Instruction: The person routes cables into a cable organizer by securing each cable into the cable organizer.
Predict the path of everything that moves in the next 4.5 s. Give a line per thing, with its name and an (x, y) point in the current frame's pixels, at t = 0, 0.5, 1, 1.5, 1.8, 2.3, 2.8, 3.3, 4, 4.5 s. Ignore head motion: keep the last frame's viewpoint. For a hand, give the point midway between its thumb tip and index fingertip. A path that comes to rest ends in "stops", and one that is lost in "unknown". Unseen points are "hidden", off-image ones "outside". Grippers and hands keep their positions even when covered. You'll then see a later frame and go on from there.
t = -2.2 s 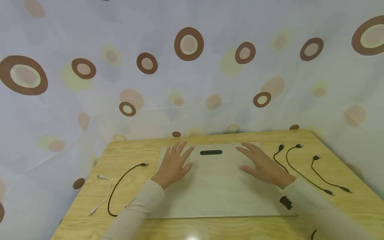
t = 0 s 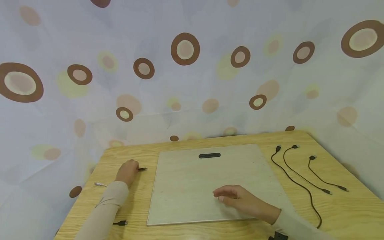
black USB cable: (116, 223) (113, 225) (108, 217) (110, 205) (107, 210) (121, 208) (133, 209) (144, 200) (153, 195) (155, 193)
left hand: (144, 169) (143, 169) (140, 168) (135, 163) (130, 161) (132, 158) (137, 153) (138, 152) (141, 147) (141, 148)
right hand: (220, 192) (221, 192) (221, 191) (222, 190) (222, 190) (223, 191) (219, 188) (212, 189) (190, 208) (186, 213)

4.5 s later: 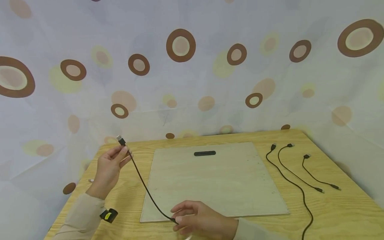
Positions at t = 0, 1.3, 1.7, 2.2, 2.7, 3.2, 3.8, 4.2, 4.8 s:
black USB cable: (147, 191) (156, 192) (162, 198) (177, 202) (187, 203) (196, 195) (202, 189) (203, 187) (206, 184)
left hand: (135, 146) (143, 149) (153, 156) (166, 162) (180, 164) (190, 155) (198, 151) (200, 150) (202, 151)
right hand: (180, 210) (191, 200) (199, 197) (210, 191) (218, 192) (224, 188) stops

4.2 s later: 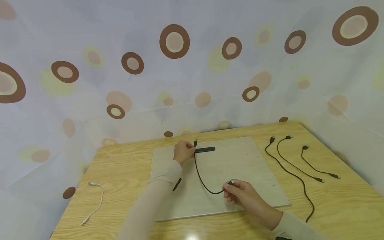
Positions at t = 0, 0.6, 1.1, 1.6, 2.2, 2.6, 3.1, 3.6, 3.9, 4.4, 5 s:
black USB cable: (203, 184) (206, 181) (206, 181) (206, 181) (207, 179) (208, 179) (208, 179) (209, 178) (208, 178) (212, 175) (216, 173)
right hand: (225, 184) (226, 184) (226, 184) (227, 183) (229, 182) (228, 182) (230, 183) (231, 182) (230, 182) (239, 173) (247, 172)

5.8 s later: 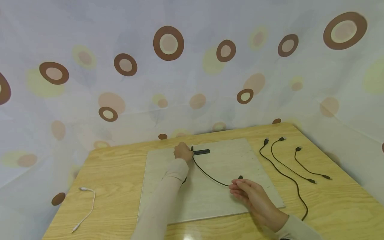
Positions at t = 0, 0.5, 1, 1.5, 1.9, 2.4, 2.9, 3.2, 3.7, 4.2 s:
left hand: (196, 151) (195, 150) (185, 157) (165, 167) (137, 172) (109, 179) unknown
right hand: (237, 178) (233, 180) (231, 182) (225, 185) (222, 186) (216, 186) (215, 188) (215, 189) (215, 191) (215, 193)

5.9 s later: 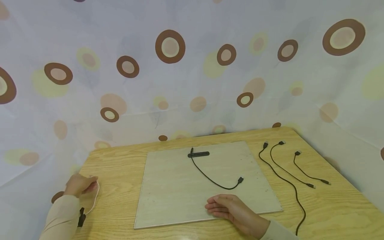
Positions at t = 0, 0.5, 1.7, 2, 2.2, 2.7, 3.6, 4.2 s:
short white USB cable: (96, 197) (103, 183) (105, 155) (117, 160) (121, 159) (141, 162) (168, 169) (176, 169)
left hand: (105, 179) (110, 169) (111, 148) (119, 148) (126, 149) (143, 151) (165, 152) (171, 152)
right hand: (214, 196) (215, 192) (213, 194) (212, 195) (212, 195) (211, 195) (214, 181) (204, 175)

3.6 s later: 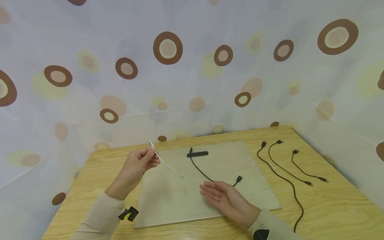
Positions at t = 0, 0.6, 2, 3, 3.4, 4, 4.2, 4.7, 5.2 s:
short white USB cable: (164, 164) (171, 165) (182, 179) (189, 185) (193, 180) (196, 170) (196, 171) (198, 169) (199, 168)
left hand: (163, 151) (169, 151) (177, 161) (184, 165) (189, 159) (194, 150) (195, 150) (198, 149) (199, 150)
right hand: (213, 180) (202, 174) (205, 184) (208, 194) (212, 189) (215, 179) (217, 177) (218, 175) (217, 171)

